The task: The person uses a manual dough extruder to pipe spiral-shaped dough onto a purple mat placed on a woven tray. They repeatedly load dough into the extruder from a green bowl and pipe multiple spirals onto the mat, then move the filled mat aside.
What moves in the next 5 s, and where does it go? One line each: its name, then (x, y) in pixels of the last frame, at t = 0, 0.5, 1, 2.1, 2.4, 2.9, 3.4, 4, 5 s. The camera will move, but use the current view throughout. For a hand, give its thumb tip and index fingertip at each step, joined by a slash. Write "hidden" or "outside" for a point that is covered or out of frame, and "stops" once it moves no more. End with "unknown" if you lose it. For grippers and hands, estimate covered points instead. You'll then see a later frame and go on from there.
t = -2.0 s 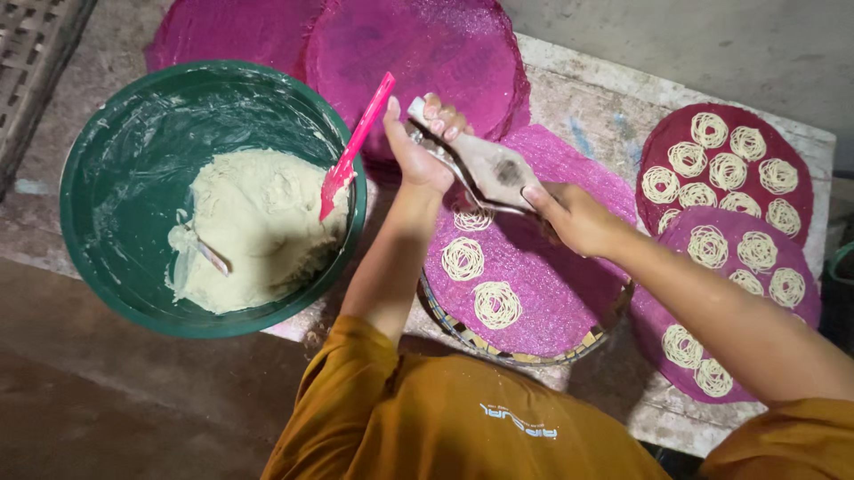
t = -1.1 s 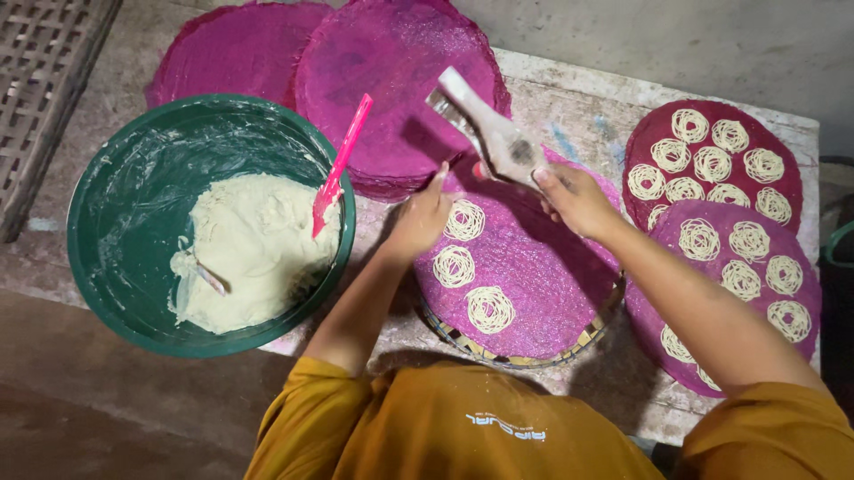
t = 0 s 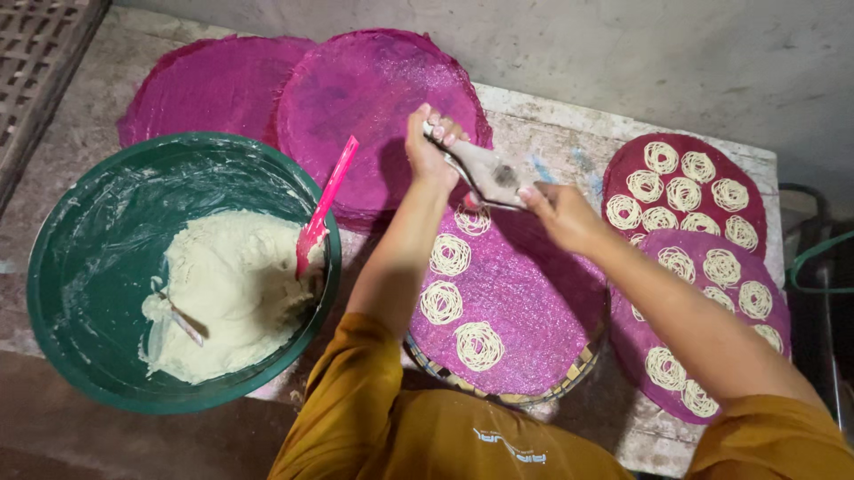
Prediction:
wooden extruder plunger with handles: (498, 175) (509, 170) (518, 168) outside (184, 387) outside outside (80, 271) (100, 288)
wooden extruder barrel with nozzle: (478, 195) (488, 186) (495, 177) outside (164, 393) outside outside (59, 356) (75, 363)
flat wooden dough scoop stick: (184, 324) (184, 324) (184, 324) (184, 324) (178, 318) (169, 307) (220, 318) (220, 289) (143, 343)
left hand: (423, 102)/(428, 126) (415, 105)/(454, 109) (456, 148)/(472, 168) outside (153, 419)/(179, 415) (24, 311)/outside (29, 306)/(10, 294) (95, 348)/(45, 311) (120, 354)/(99, 326)
right hand: (524, 192)/(529, 209) (539, 185)/(549, 210) (539, 188)/(545, 212) outside (236, 332)/(215, 329) (145, 334)/(140, 323) (207, 351)/(184, 337) (198, 302)/(203, 311) (160, 367)/(129, 355)

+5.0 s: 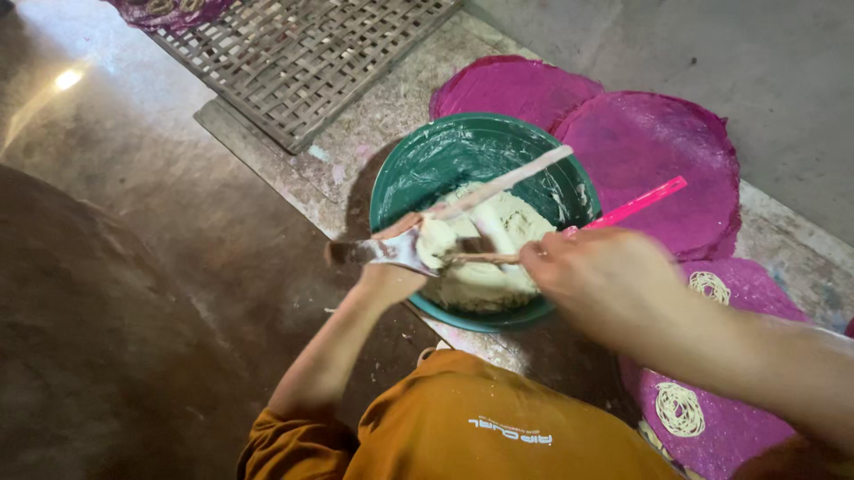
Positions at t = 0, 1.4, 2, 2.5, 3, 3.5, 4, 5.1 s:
wooden extruder plunger with handles: (474, 203) (411, 133) (383, 98) (705, 273) outside outside outside (775, 414)
wooden extruder barrel with nozzle: (424, 247) (390, 197) (368, 154) (547, 278) (684, 418) (849, 466) (844, 449) (709, 410)
flat wooden dough scoop stick: (486, 257) (439, 238) (436, 233) (444, 242) stops
round purple mesh mat: (727, 367) (727, 367) (727, 367) (727, 367) (727, 367) (707, 371) (692, 383) (711, 419)
round woven bamboo tray: (721, 379) (721, 379) (721, 379) (721, 379) (721, 379) (685, 379) (680, 389) (721, 414)
left hand: (456, 257)/(453, 229) (403, 199)/(393, 168) (384, 170)/(363, 144) (560, 321)/(581, 291) (680, 452)/(704, 424) (725, 287)/(726, 258) (600, 335)/(601, 324) (694, 309)/(725, 303)
right hand: (558, 282)/(535, 262) (463, 266)/(453, 233) (464, 261)/(451, 245) (744, 265)/(762, 193) outside/(831, 442) outside outside (806, 473)/(729, 478)

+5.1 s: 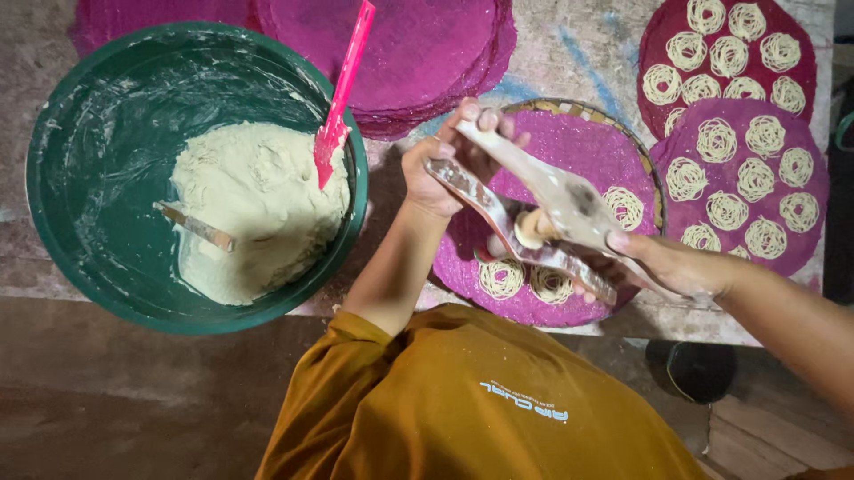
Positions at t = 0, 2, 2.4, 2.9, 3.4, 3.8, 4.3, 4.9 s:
wooden extruder plunger with handles: (567, 203) (547, 185) (521, 140) (530, 134) (547, 113) (582, 116) (580, 197) (583, 200)
wooden extruder barrel with nozzle: (518, 233) (507, 218) (490, 166) (502, 164) (514, 137) (544, 139) (547, 217) (552, 222)
left hand: (447, 149)/(470, 124) (428, 111)/(474, 100) (400, 56)/(424, 71) (409, 50)/(429, 61) (464, 78)/(491, 111) (455, 157)/(466, 130) (468, 98)/(492, 130) (474, 103)/(494, 135)
right hand: (612, 234)/(572, 265) (592, 206)/(559, 240) (564, 160)/(557, 204) (567, 153)/(566, 194) (581, 139)/(567, 169) (606, 152)/(586, 184) (614, 228)/(608, 264) (617, 223)/(615, 260)

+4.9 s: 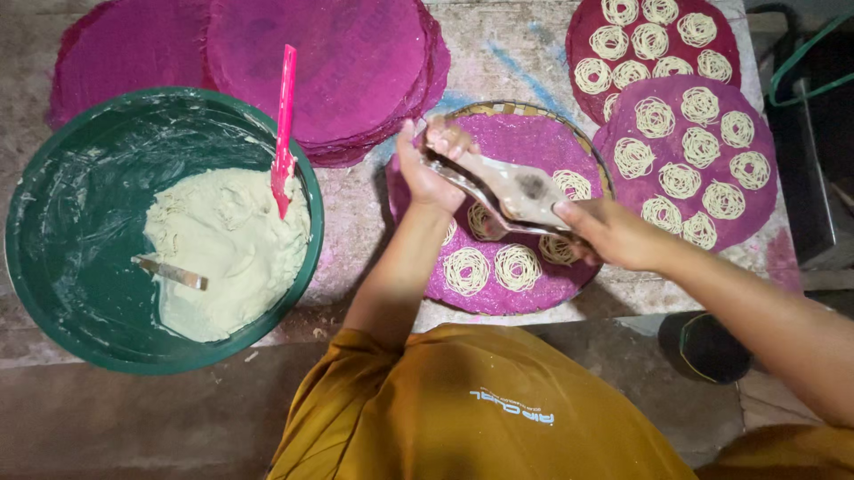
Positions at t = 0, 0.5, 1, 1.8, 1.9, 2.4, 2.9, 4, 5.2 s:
wooden extruder plunger with handles: (523, 188) (537, 165) (569, 158) (560, 134) (552, 139) (566, 134) (601, 115) (295, 352) (68, 183)
wooden extruder barrel with nozzle: (499, 213) (511, 188) (539, 179) (536, 157) (527, 163) (540, 154) (569, 123) (79, 356) (77, 273)
flat wooden dough scoop stick: (172, 272) (172, 272) (172, 272) (172, 272) (172, 272) (172, 272) (172, 272) (172, 272) (171, 186)
left hand: (407, 116)/(429, 141) (462, 137)/(497, 160) (468, 148)/(483, 131) (450, 61)/(484, 86) (444, 65)/(478, 90) (485, 70)/(523, 87) (510, 173)/(519, 127) (178, 363)/(196, 339) (120, 275)/(111, 258)
right hand: (559, 204)/(569, 240) (572, 192)/(567, 204) (603, 190)/(590, 217) (593, 154)/(592, 179) (587, 160)/(588, 192) (597, 156)/(599, 163) (617, 151)/(615, 158) (363, 300)/(355, 282) (226, 182)/(201, 167)

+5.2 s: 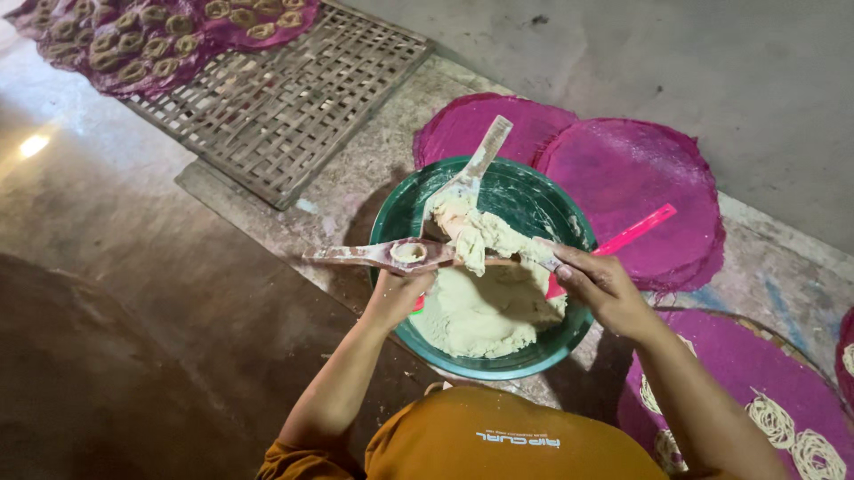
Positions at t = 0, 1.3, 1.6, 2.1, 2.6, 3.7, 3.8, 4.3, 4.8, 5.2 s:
wooden extruder plunger with handles: (456, 203) (385, 201) (461, 232) (485, 273) (411, 205) (453, 258) (483, 254) (403, 201) (425, 171) (849, 396)
wooden extruder barrel with nozzle: (408, 255) (363, 266) (421, 291) (427, 314) (395, 268) (405, 301) (426, 295) (394, 278) (386, 247) (617, 378)
flat wooden dough scoop stick: (523, 248) (492, 336) (508, 306) (473, 326) (453, 310) (463, 299) (454, 300) (455, 263) (453, 304) (440, 324)
left hand: (429, 274)/(434, 260) (393, 272)/(376, 237) (440, 296)/(430, 259) (456, 327)/(448, 294) (409, 281)/(395, 244) (435, 309)/(435, 278) (444, 308)/(445, 275) (412, 277)/(399, 254) (426, 274)/(423, 243) (641, 422)/(648, 378)
right hand: (562, 270)/(546, 247) (516, 348)/(499, 336) (549, 315)/(527, 310) (530, 339)/(509, 321) (504, 331)/(485, 301) (536, 319)/(506, 295) (501, 321)/(482, 299) (492, 299)/(480, 273) (491, 324)/(485, 281) outside/(833, 311)

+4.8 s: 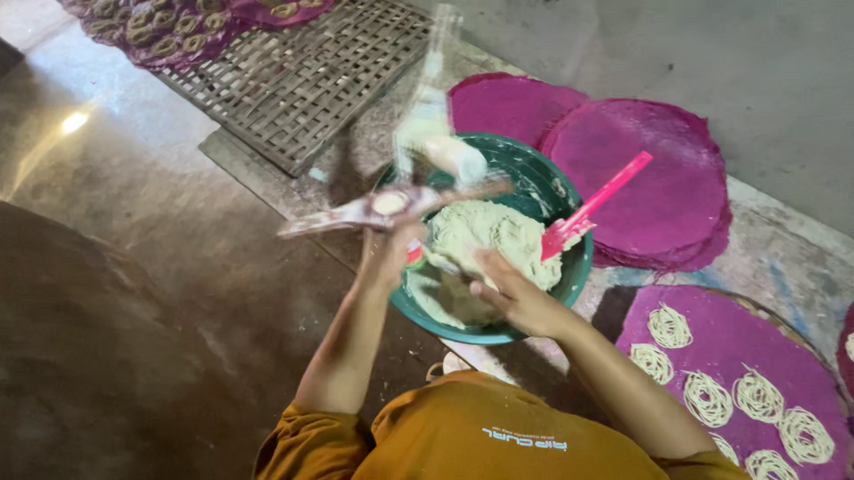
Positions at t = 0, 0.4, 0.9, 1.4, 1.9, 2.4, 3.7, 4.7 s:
wooden extruder plunger with handles: (427, 133) (801, 325) (791, 434) outside outside (772, 441) (771, 371) (745, 384)
wooden extruder barrel with nozzle: (388, 205) (598, 327) (710, 406) outside (807, 426) (705, 433) (723, 368) (699, 391)
flat wooden dough scoop stick: (451, 265) (438, 285) stops
round purple mesh mat: (731, 387) (731, 387) (731, 387) (693, 404) (694, 386) (724, 395) stops
round woven bamboo tray: (737, 381) (737, 381) (737, 381) (698, 398) (689, 373) (717, 384) stops
left hand: (425, 232)/(424, 203) (617, 366)/(628, 328) (742, 449)/(755, 424) (724, 299)/(730, 291) (604, 350)/(585, 319) (694, 309)/(747, 309) (695, 265)/(715, 272) (647, 261)/(679, 281)
right hand: (484, 280)/(481, 240) (817, 342)/(796, 250) outside/(839, 407) outside outside outside (804, 418)/(773, 450) (773, 422)/(739, 462)

